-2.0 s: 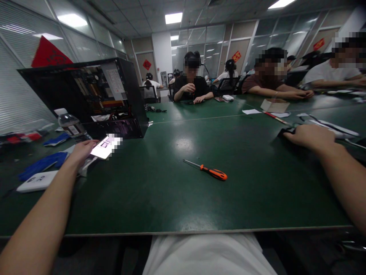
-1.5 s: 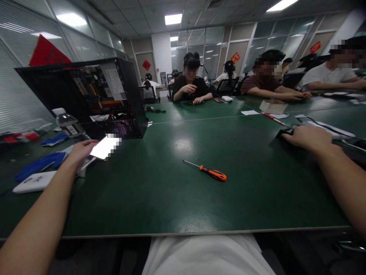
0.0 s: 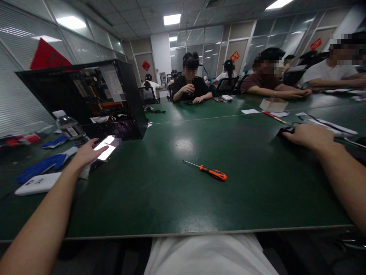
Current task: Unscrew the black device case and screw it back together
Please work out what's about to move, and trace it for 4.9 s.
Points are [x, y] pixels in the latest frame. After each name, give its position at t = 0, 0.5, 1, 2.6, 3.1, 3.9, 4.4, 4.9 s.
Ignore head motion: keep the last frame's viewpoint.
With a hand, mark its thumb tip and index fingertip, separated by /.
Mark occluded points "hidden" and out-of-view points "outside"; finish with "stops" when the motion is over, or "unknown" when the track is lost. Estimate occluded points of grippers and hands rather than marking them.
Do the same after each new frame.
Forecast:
smartphone in green case: [107, 147] [107, 143] [108, 137] [112, 138] stops

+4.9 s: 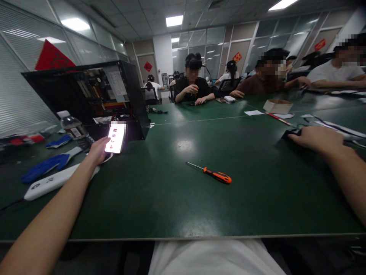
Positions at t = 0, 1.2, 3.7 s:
smartphone in green case: [116, 137] [116, 138] [116, 154]
left hand: [113, 141]/[113, 136] [118, 142]/[113, 136] [120, 158]/[111, 154]

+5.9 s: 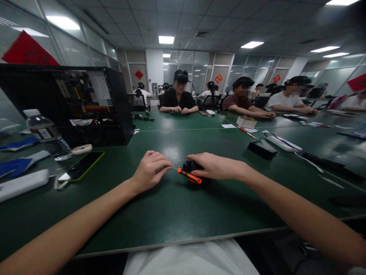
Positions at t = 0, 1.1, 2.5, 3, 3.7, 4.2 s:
orange and black screwdriver: [186, 175] [203, 138] [192, 144] [185, 147] [187, 159] [203, 160]
black device body: [193, 169] [185, 178] [185, 177] [185, 176] [186, 188] [190, 189]
left hand: [171, 166]/[172, 168] [194, 188]/[187, 163] [194, 186]/[187, 161] [193, 186]/[186, 159] [193, 197]/[192, 183] [199, 198]/[196, 183]
right hand: [191, 174]/[186, 163] [200, 140]/[200, 140] [189, 146]/[190, 147] [187, 147]/[181, 150] [187, 160]/[183, 162] [201, 161]/[200, 165]

